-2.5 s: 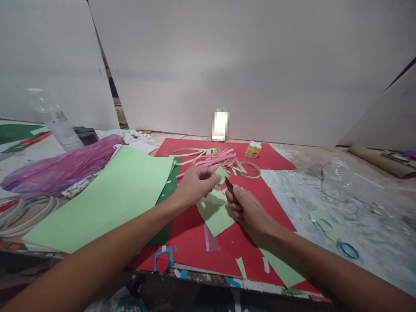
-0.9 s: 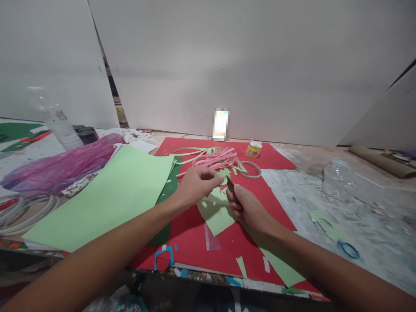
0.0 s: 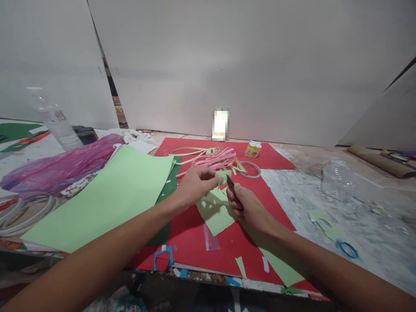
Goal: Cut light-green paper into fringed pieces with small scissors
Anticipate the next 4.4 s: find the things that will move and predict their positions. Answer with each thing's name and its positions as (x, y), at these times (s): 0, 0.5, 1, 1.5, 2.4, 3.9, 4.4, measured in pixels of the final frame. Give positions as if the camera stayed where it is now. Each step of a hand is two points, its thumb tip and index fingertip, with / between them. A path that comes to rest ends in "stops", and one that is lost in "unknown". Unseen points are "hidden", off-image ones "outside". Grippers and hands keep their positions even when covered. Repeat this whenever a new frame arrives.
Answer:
small dark scissors: (232, 187) (232, 187) (231, 188) (231, 188) (232, 189) (229, 188) (242, 182)
left hand: (223, 180)/(217, 187) (223, 179)/(218, 187) (223, 178)/(220, 186) (225, 178)/(221, 188) (227, 178)/(223, 187) (224, 180)/(222, 186) (225, 179)/(225, 185)
right hand: (233, 184)/(234, 202) (234, 184)/(234, 202) (233, 184)/(234, 203) (234, 184)/(234, 203) (234, 184)/(232, 203) (234, 185)/(236, 204) (229, 185)/(230, 190)

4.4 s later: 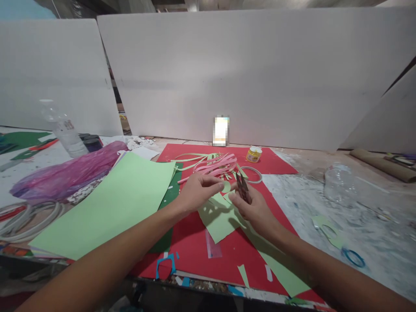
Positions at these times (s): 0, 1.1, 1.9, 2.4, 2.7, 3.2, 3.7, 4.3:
small dark scissors: (242, 188) (244, 189) (244, 187) (245, 185) (246, 185) (248, 181) (238, 191) (235, 193)
small light-green paper piece: (226, 187) (228, 191) (230, 195) (231, 192) (232, 192) (231, 191) (224, 188) (222, 192)
left hand: (226, 186)/(226, 192) (231, 194)/(228, 201) (230, 199)/(232, 197) (227, 193)/(231, 191) (228, 194)/(232, 192) (229, 192)/(231, 189) (221, 189)/(226, 186) (218, 192)/(224, 191)
right hand: (230, 192)/(232, 196) (230, 191)/(231, 199) (230, 191)/(238, 203) (234, 190)/(242, 202) (233, 190)/(237, 200) (235, 185)/(242, 198) (239, 196)/(236, 186) (238, 197)/(237, 192)

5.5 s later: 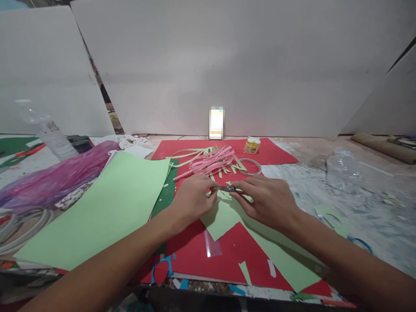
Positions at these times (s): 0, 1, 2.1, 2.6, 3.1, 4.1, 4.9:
small dark scissors: (231, 189) (231, 189) (245, 178) (245, 178) (243, 182) (234, 190) (232, 186)
small light-green paper piece: (219, 190) (219, 190) (223, 186) (229, 191) (227, 188) (220, 181) (219, 178)
left hand: (215, 190)/(221, 189) (216, 190)/(221, 189) (225, 188)/(225, 175) (229, 187)/(229, 177) (225, 184)/(227, 175) (222, 180)/(221, 173) (219, 178)/(218, 171)
right hand: (234, 193)/(235, 189) (234, 193)/(236, 189) (229, 188)/(231, 188) (227, 189)/(232, 193) (240, 172)/(237, 188) (233, 178)/(242, 202) (233, 178)/(234, 199)

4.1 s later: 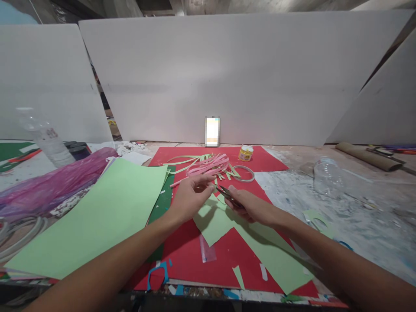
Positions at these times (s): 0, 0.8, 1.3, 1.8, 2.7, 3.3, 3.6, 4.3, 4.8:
left hand: (216, 187)/(216, 180) (214, 185)/(213, 178) (213, 187)/(215, 180) (214, 187)/(215, 178) (217, 186)/(215, 190) (217, 185)/(215, 187) (218, 186)/(215, 190) stops

